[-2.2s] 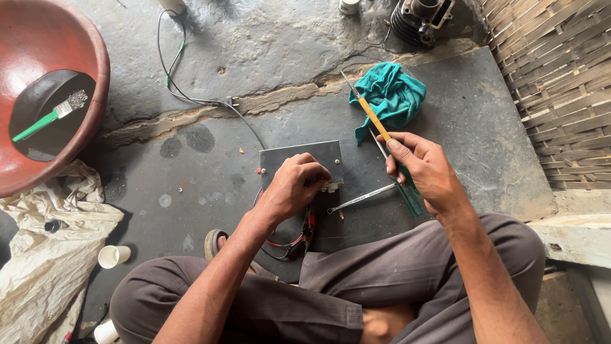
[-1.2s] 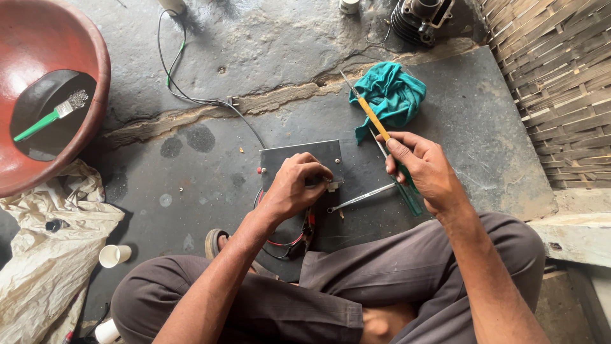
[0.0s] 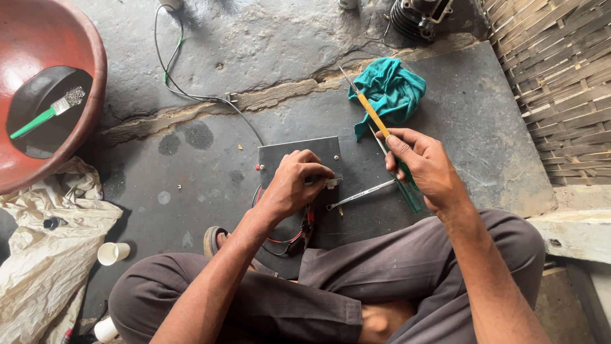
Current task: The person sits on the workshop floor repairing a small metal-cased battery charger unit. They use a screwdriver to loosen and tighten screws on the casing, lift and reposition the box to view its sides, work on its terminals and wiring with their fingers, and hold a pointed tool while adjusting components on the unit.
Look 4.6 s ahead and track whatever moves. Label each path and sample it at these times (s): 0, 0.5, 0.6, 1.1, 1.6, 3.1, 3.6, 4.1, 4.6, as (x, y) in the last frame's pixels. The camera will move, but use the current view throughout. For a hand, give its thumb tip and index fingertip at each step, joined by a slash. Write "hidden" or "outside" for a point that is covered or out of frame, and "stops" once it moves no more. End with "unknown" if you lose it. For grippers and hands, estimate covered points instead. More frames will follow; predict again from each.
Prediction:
screwdriver with yellow shaft and green handle: (382, 128) (382, 127) (383, 128) (383, 128) (382, 128) (385, 158) stops
left hand: (324, 182)/(331, 176) (325, 179)/(330, 174) (325, 179)/(328, 173) (326, 180)/(329, 171) (329, 180)/(329, 172) (358, 176)/(361, 170) (359, 177)/(363, 170) (359, 178)/(362, 171) (346, 180)/(366, 175)
right hand: (390, 139)/(377, 137) (390, 139)/(377, 137) (390, 139)/(378, 138) (390, 139)/(378, 138) (389, 141)/(377, 139) (412, 168)/(394, 145) (407, 168)/(393, 144) (405, 159)/(396, 142) (423, 161)/(402, 143)

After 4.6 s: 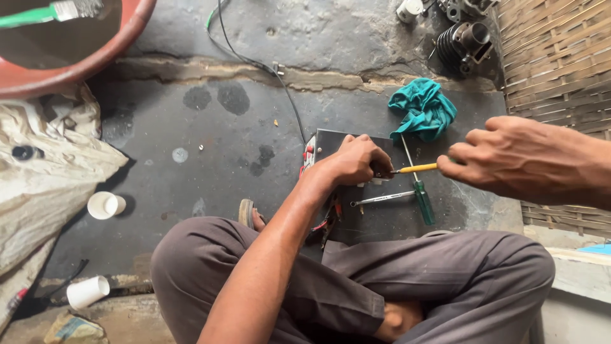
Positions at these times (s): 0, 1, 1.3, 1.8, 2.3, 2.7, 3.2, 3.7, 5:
right hand: (474, 175)/(453, 155) (460, 166)/(466, 153) (466, 161)/(451, 141) (456, 167)/(486, 162) (453, 160)/(469, 150) (457, 158)/(471, 143) (451, 167)/(481, 157) (441, 171)/(464, 149) (452, 177)/(481, 163)

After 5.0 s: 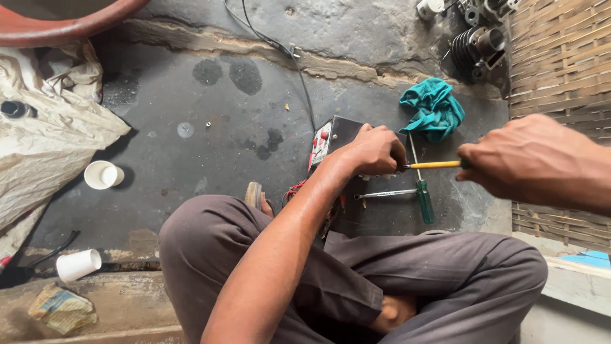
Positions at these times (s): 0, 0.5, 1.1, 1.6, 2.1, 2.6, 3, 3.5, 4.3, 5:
screwdriver with yellow shaft and green handle: (454, 163) (448, 154) (437, 167) (441, 170) (443, 164) (445, 163) (462, 154) (427, 271) (522, 335) (444, 168)
small silver screw: (208, 124) (208, 124) (208, 124) (208, 124) (208, 124) (208, 124) (208, 124) (192, 123) (171, 121) hidden
left hand: (392, 169)/(402, 170) (390, 168)/(405, 171) (388, 176)/(400, 175) (384, 178)/(394, 175) (379, 161)/(401, 161) (381, 162)/(401, 162) (383, 156)/(401, 146) (291, 84)/(293, 71) (168, 125)/(157, 120) (193, 97)/(192, 98)
right hand: (469, 177)/(498, 167) (485, 160)/(462, 139) (480, 164)/(474, 157) (468, 178)/(476, 165) (464, 175)/(479, 159) (468, 163)/(490, 155) (480, 170)/(479, 164) (485, 283)/(488, 273) (547, 308)/(564, 295) (450, 190)/(436, 180)

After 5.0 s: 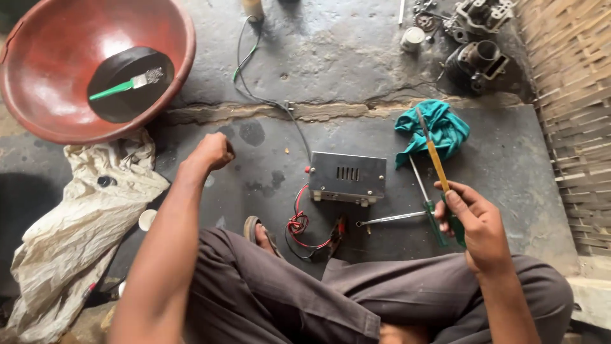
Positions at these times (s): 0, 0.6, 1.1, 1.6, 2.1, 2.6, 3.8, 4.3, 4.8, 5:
screwdriver with yellow shaft and green handle: (440, 174) (430, 176) (424, 179) (421, 179) (420, 180) stops
left hand: (229, 155)/(229, 156) (317, 186)/(322, 181) (317, 185)/(322, 181) (316, 185)/(324, 180) (315, 185)/(324, 180) (316, 183)/(323, 180) (319, 184)/(322, 180) stops
right hand: (450, 196)/(437, 188) (440, 195)/(426, 187) (434, 196)/(420, 188) (431, 197)/(418, 189) (429, 198)/(417, 190) stops

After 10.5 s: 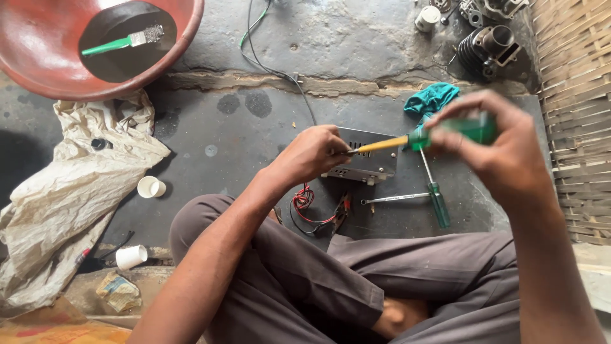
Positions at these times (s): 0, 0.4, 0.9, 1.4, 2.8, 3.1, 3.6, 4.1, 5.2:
screwdriver with yellow shaft and green handle: (403, 140) (370, 132) (358, 133) (353, 138) hidden hidden (358, 133) (354, 132) (351, 150)
left hand: (347, 158)/(349, 152) (344, 160)/(348, 153) (343, 159)/(345, 151) (339, 157)/(343, 152) (341, 157)/(348, 151) (329, 158)/(326, 152) (342, 163)/(343, 160) (348, 163)/(345, 160) (331, 154)/(340, 121)
right hand: (436, 137)/(437, 119) (386, 113)/(396, 83) (369, 121)/(367, 90) (357, 132)/(355, 103) (326, 122)/(305, 107) (335, 81)/(321, 78) (337, 95)/(322, 88) (345, 141)/(337, 130) (371, 146)/(376, 138)

